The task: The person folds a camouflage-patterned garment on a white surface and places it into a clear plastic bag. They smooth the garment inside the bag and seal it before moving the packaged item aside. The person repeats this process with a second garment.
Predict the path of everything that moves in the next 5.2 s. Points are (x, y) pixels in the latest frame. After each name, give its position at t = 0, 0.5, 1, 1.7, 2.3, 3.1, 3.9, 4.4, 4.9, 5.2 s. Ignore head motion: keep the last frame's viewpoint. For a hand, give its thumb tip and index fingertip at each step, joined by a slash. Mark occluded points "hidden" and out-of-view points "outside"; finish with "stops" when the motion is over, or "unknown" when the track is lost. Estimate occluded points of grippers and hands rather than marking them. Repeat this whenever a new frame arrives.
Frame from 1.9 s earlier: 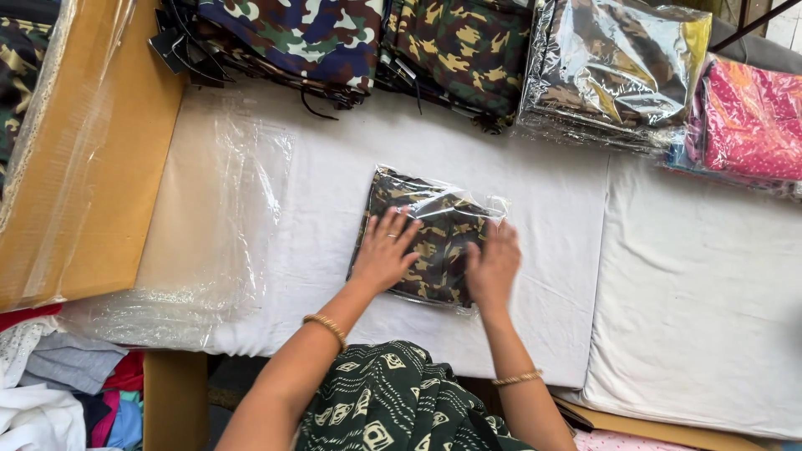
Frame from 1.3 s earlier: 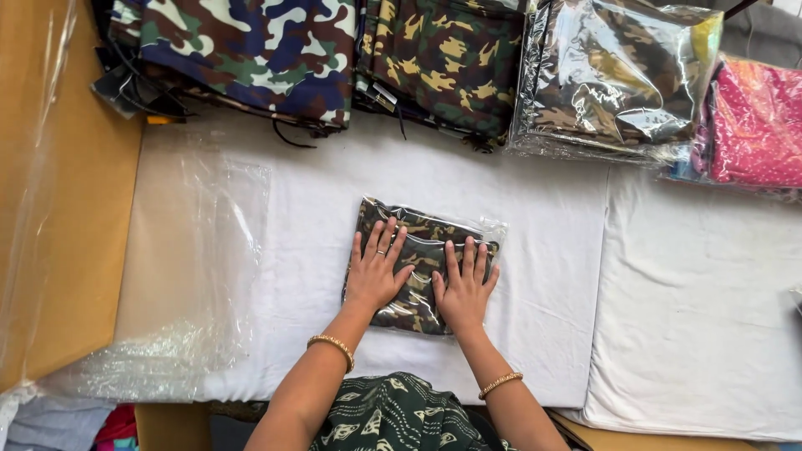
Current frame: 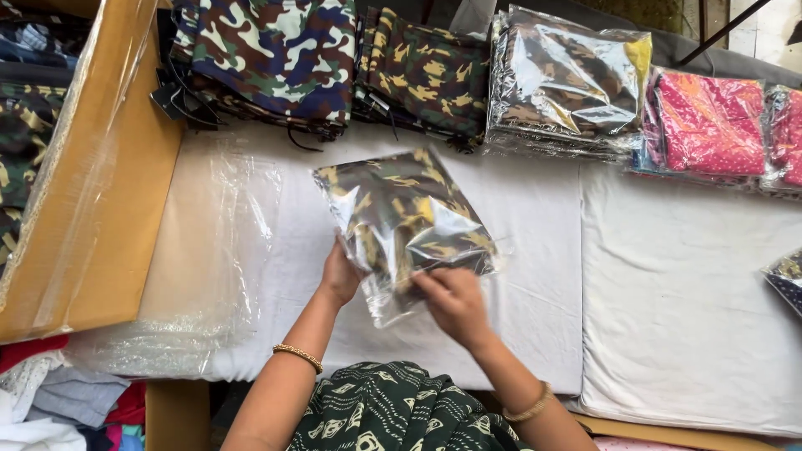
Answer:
green camouflage garment in clear plastic bag: (403, 225) (387, 232) (397, 223) (401, 222) (406, 224) (402, 228) (406, 229) (412, 229) (418, 228) (425, 230)
left hand: (338, 230)/(368, 225) (390, 245)/(372, 222) (426, 334)/(443, 285) (404, 276)/(400, 248) (397, 270)/(393, 262) (392, 278)/(384, 263) (394, 273)/(385, 257) (388, 276)/(383, 269) (386, 271)/(382, 263) (377, 271)/(375, 261)
right hand: (427, 292)/(417, 275) (402, 311)/(410, 255) (435, 308)/(438, 294) (416, 275)/(424, 249) (423, 187)/(438, 173) (400, 182)/(418, 164) (399, 188)/(422, 161) (405, 233)/(424, 206) (423, 213)/(449, 194) (431, 304)/(457, 276)

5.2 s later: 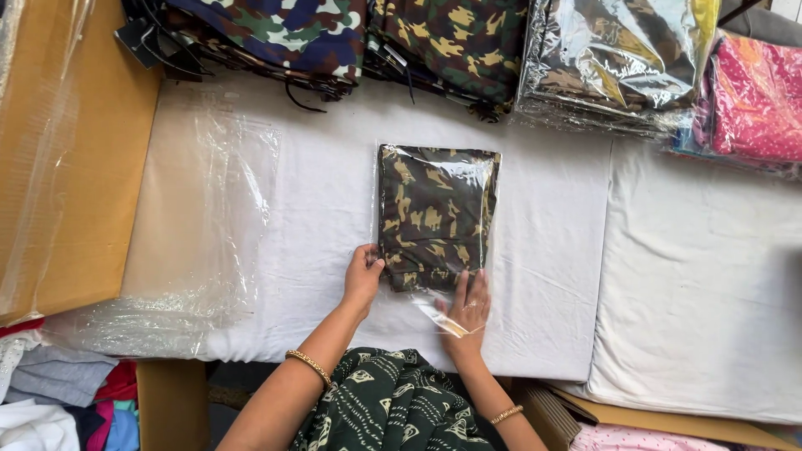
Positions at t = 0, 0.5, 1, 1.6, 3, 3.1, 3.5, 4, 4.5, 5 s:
green camouflage garment in clear plastic bag: (435, 218) (440, 224) (450, 216) (449, 202) (447, 209) (448, 209) (444, 206) (439, 206) (437, 203) (463, 201)
left hand: (381, 260)/(378, 248) (401, 282)/(379, 270) (486, 292)/(489, 254) (422, 285)/(434, 248) (370, 263)/(369, 261) (372, 258)/(366, 257) (370, 241)/(367, 249) (369, 228)/(362, 234) (413, 275)/(430, 256) (438, 246)/(452, 234)
right hand: (437, 298)/(468, 271) (445, 328)/(445, 311) (439, 279)/(440, 253) (473, 280)/(469, 257) (467, 322)/(464, 293) (458, 321)/(458, 292) (465, 292)/(462, 281) (478, 262)/(474, 267) (472, 257)/(473, 263) (530, 255)/(515, 251)

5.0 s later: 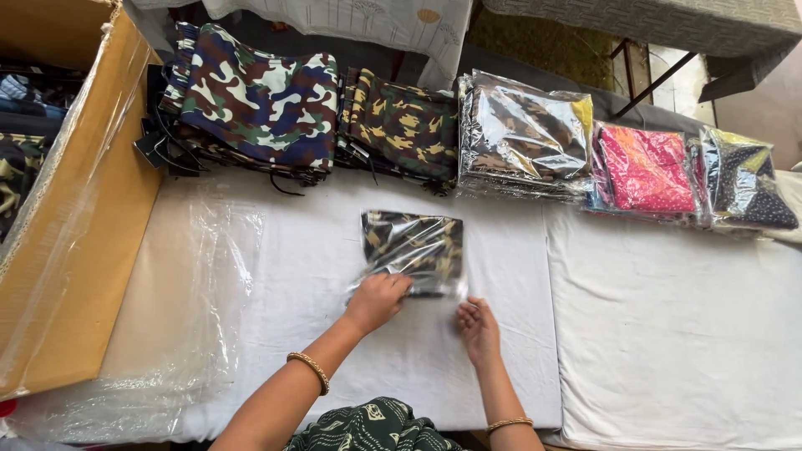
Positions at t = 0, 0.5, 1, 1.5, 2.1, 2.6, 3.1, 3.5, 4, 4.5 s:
green camouflage garment in clear plastic bag: (411, 253) (398, 282) (387, 297) (386, 296) (489, 178) (515, 120) (494, 112) (461, 157) stops
left hand: (395, 296)/(407, 284) (358, 280)/(355, 268) (350, 294)/(342, 281) (372, 303)/(360, 287) (336, 315)/(328, 284) (333, 315)/(326, 284) (339, 314)/(329, 283) (354, 317)/(348, 288) (232, 272)/(201, 257) (322, 293)/(310, 271)
right hand: (479, 301)/(467, 300) (458, 313)/(456, 303) (444, 327)/(444, 320) (419, 349)/(397, 342) (540, 223)/(550, 208) (525, 154)/(526, 147) (518, 161)/(543, 150) (439, 201)/(442, 190) (377, 358)/(364, 333) (415, 299)/(416, 281)

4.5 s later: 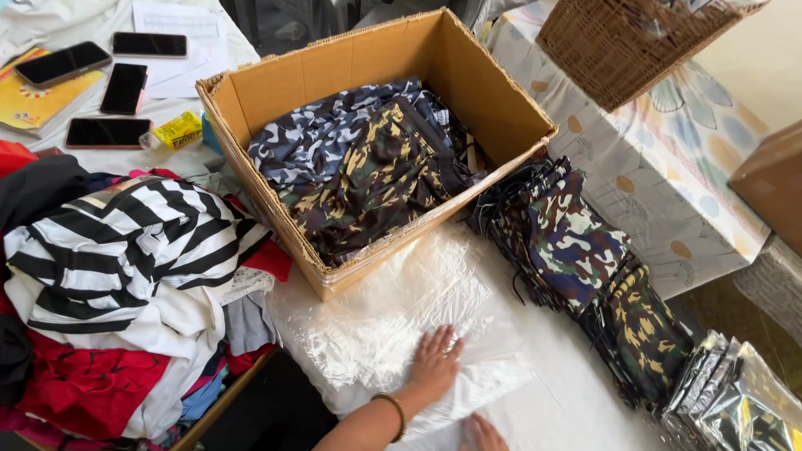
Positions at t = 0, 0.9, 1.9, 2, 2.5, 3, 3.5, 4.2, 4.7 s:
clear plastic bag: (457, 363) (515, 383) (412, 294) (415, 284) (411, 288) (444, 294) (494, 374) (509, 385) (514, 391)
large open cardboard box: (370, 157) (370, 157) (357, 129) (354, 121) (341, 136) (330, 135) stops
left hand: (458, 360)/(460, 335) (517, 401)/(506, 358) (359, 217)/(343, 222) (361, 205)/(343, 210) (338, 239)/(324, 238) (392, 318)/(410, 300) (419, 336)/(437, 320) (438, 394)/(455, 384) (422, 443)/(467, 404)
right hand: (497, 432)/(502, 417) (520, 403)/(522, 413) (423, 309)/(421, 305) (406, 283)/(409, 275) (436, 298)/(455, 302) (439, 321)/(431, 316) (519, 437)/(512, 430) (468, 442)/(480, 412) outside/(463, 428)

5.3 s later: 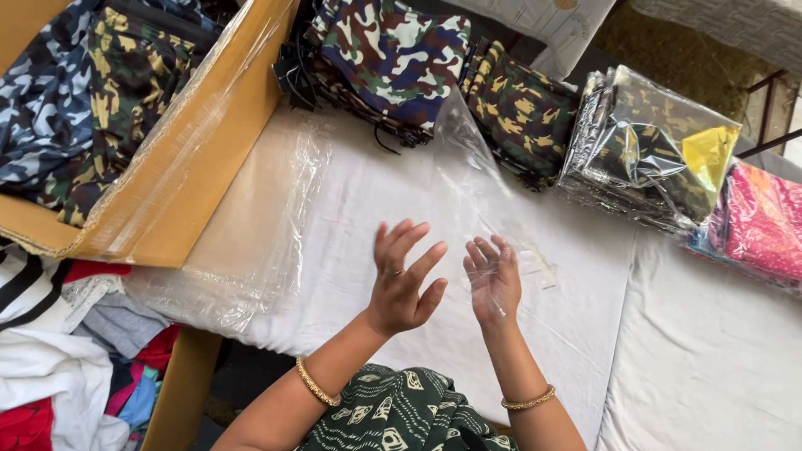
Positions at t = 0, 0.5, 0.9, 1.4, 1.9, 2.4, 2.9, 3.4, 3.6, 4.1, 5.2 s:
folded green camouflage garment: (520, 110) (520, 110) (520, 110) (520, 110) (517, 99) (522, 101) (501, 120) (450, 242) (448, 245) (447, 258) (457, 261)
clear plastic bag: (489, 194) (449, 263) (442, 249) (442, 265) (452, 263) stops
left hand: (445, 278)/(446, 246) (468, 315)/(468, 295) (426, 317)/(449, 290) (406, 285)/(414, 258) (405, 281)/(413, 252) (408, 280)/(415, 252) (409, 280)/(417, 251) (393, 278)/(404, 248) (377, 272)/(380, 264) (388, 286)/(386, 275) (417, 293)/(404, 266)
right hand: (507, 250)/(492, 239) (446, 310)/(425, 310) (446, 292)/(446, 273) (450, 278)/(457, 253) (467, 109)/(481, 89) (527, 106)/(528, 101) (519, 140)/(523, 127) (457, 310)/(451, 289) (452, 315)/(446, 297) (457, 272)/(454, 264) (478, 279)/(504, 268)

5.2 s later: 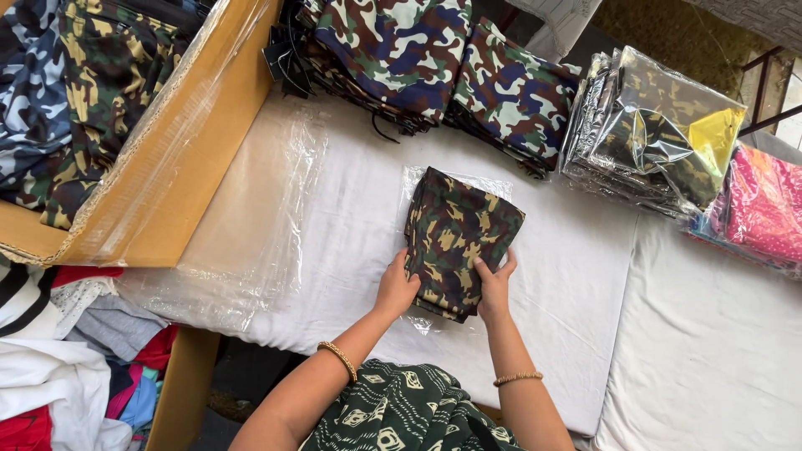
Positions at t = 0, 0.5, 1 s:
folded green camouflage garment: (457, 242) (458, 245) (501, 279)
clear plastic bag: (454, 251) (454, 251) (458, 228)
left hand: (417, 276)/(403, 248) (437, 308)/(445, 284) (423, 283)/(438, 259)
right hand: (479, 259)/(504, 248) (451, 248)/(453, 240) (496, 281)/(500, 269)

